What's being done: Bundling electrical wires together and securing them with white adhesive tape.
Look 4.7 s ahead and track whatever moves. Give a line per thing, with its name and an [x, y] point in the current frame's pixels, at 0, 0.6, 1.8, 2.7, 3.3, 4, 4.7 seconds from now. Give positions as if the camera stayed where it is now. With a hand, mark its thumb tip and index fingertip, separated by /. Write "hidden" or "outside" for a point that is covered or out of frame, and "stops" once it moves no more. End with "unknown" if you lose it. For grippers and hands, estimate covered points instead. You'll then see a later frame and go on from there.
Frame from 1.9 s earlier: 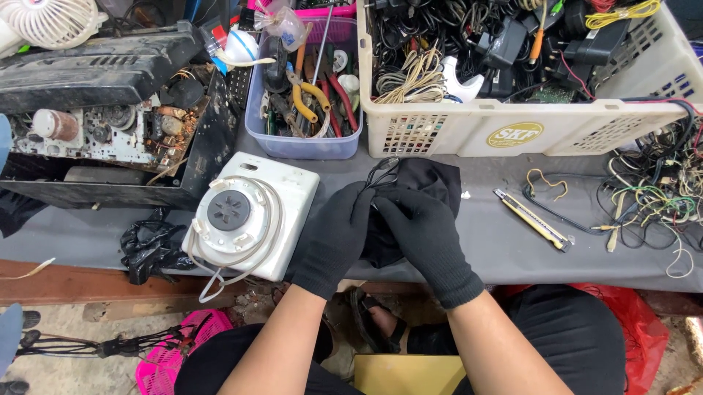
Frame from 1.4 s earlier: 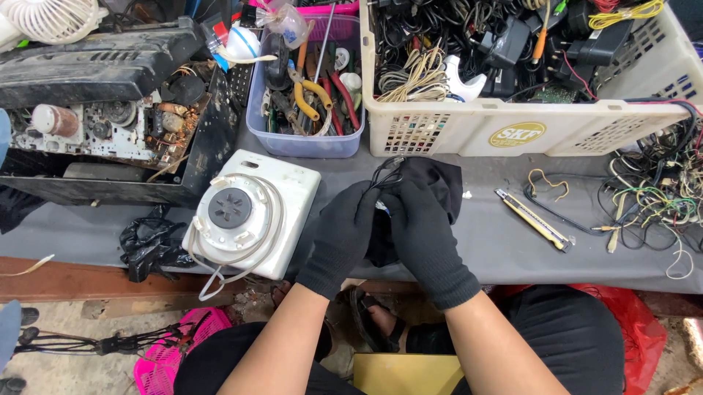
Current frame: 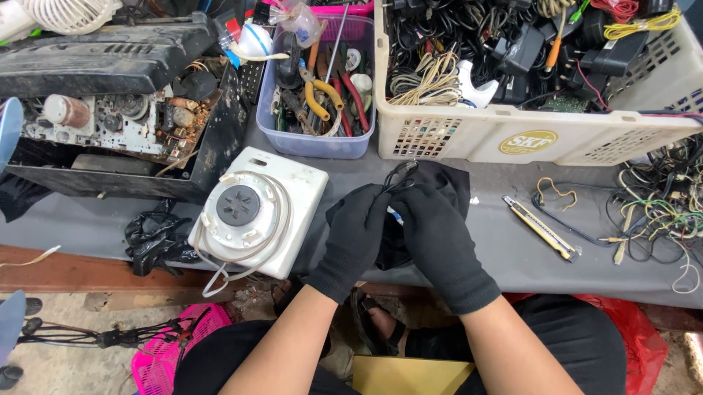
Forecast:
black wire bundle: [399, 181] [403, 185] [410, 191] [399, 187] [399, 193] [396, 199] [394, 203]
white tape strip: [395, 215] [400, 215] hidden [392, 205] [400, 219] [404, 222] [408, 225]
right hand: [394, 199]/[396, 200] [407, 201]/[406, 204] [402, 201]/[404, 201] [389, 204]/[425, 172] [415, 212]/[419, 160] [408, 214]/[388, 186] [397, 207]/[390, 198]

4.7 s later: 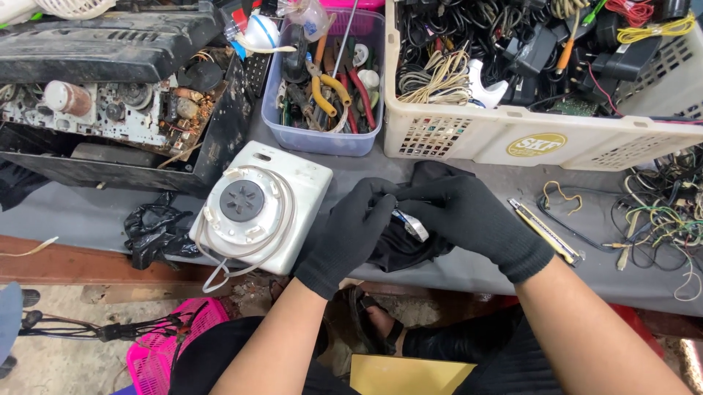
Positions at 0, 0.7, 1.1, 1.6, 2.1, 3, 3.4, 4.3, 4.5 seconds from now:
black wire bundle: [398, 202] [381, 210] [384, 222] [384, 217] [417, 203] [405, 177] [400, 185] stops
white tape strip: [412, 225] [401, 219] [389, 213] [384, 185] [402, 174] [426, 213] [413, 222] stops
left hand: [389, 195]/[394, 191] [383, 176]/[399, 189] [387, 192]/[391, 192] [388, 194]/[395, 193] [405, 207]/[402, 201] [414, 217]/[424, 200] [419, 218]/[411, 205] [410, 208]/[405, 197] [404, 205]/[404, 195]
right hand: [401, 206]/[395, 197] [398, 197]/[396, 192] [406, 220]/[405, 214] [393, 214]/[395, 209] [410, 201]/[416, 196] [427, 177]/[431, 171] [426, 182]/[426, 182] [429, 192]/[421, 195] [428, 193]/[419, 195]

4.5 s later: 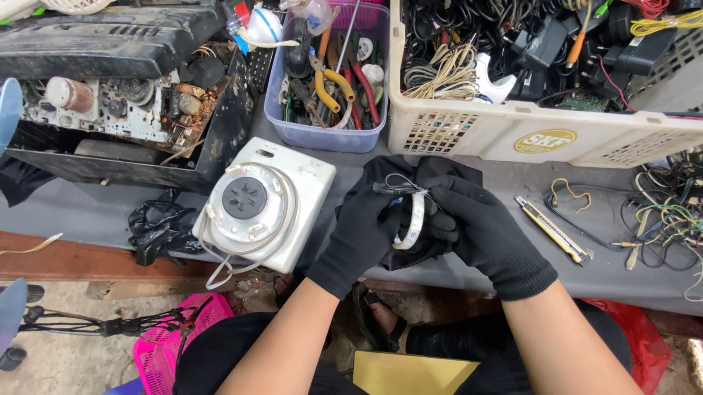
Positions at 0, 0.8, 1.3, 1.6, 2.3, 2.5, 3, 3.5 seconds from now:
black wire bundle: [403, 188] [391, 217] [395, 227] [422, 221] [422, 179] [417, 202] [437, 214] [579, 194]
white tape strip: [413, 222] [403, 201] [406, 193] [420, 192] [430, 216] [422, 230] [425, 246] [578, 218]
left hand: [408, 203]/[408, 192] [389, 196]/[407, 181] [402, 207]/[410, 185] [420, 239]/[424, 209] [405, 217]/[421, 212] [401, 196]/[408, 172] [430, 209]/[431, 204] [591, 178]/[575, 173]
right hand: [433, 191]/[424, 193] [424, 211]/[418, 215] [417, 221]/[419, 230] [431, 192]/[433, 200] [455, 187]/[449, 187] [442, 198]/[437, 196] [438, 211]/[442, 195] [565, 245]/[545, 227]

